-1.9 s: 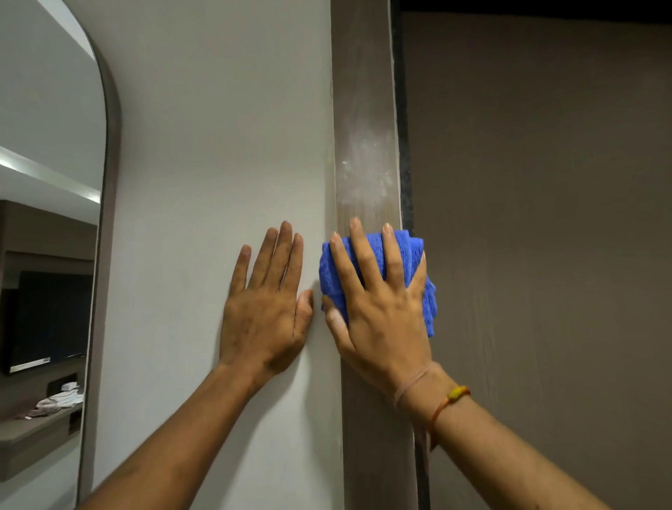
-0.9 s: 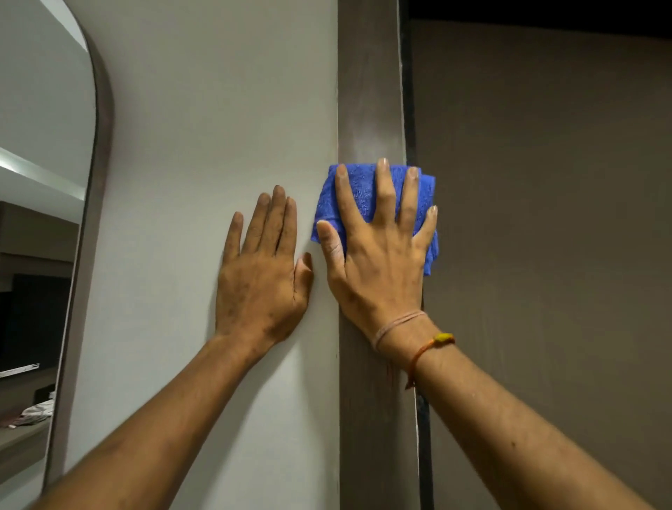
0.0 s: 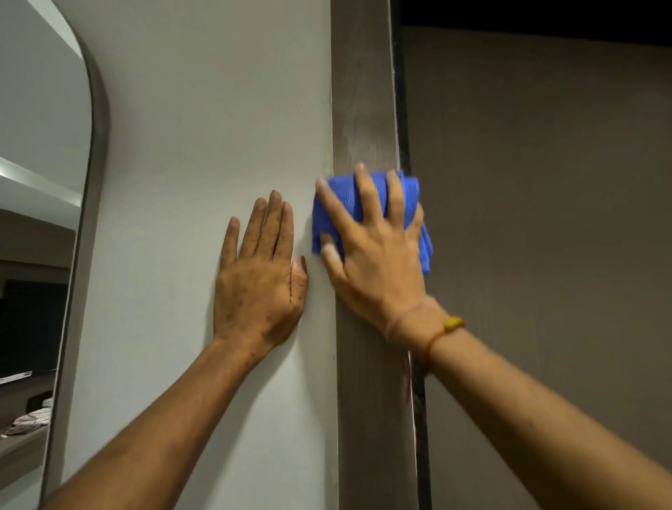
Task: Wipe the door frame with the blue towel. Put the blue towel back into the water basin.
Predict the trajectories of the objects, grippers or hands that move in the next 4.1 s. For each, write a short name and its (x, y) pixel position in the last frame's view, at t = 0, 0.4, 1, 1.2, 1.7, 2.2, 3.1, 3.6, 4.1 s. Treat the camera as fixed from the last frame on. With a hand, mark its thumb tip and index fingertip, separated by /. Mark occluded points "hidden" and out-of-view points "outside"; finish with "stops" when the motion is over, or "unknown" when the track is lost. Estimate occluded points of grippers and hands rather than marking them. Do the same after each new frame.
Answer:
blue towel: (371, 221) (372, 272) (371, 271) (366, 176) (368, 229) (372, 346) outside hidden hidden
left hand: (301, 256)/(284, 202) (297, 261)/(281, 207) (297, 264)/(281, 208) (296, 264)/(280, 209) (296, 264)/(280, 209) (293, 281)/(277, 226) outside unknown
right hand: (319, 234)/(325, 174) (318, 291)/(327, 232) (316, 294)/(322, 232) (317, 188)/(321, 132) (313, 247)/(318, 185) (312, 373)/(327, 301) outside unknown

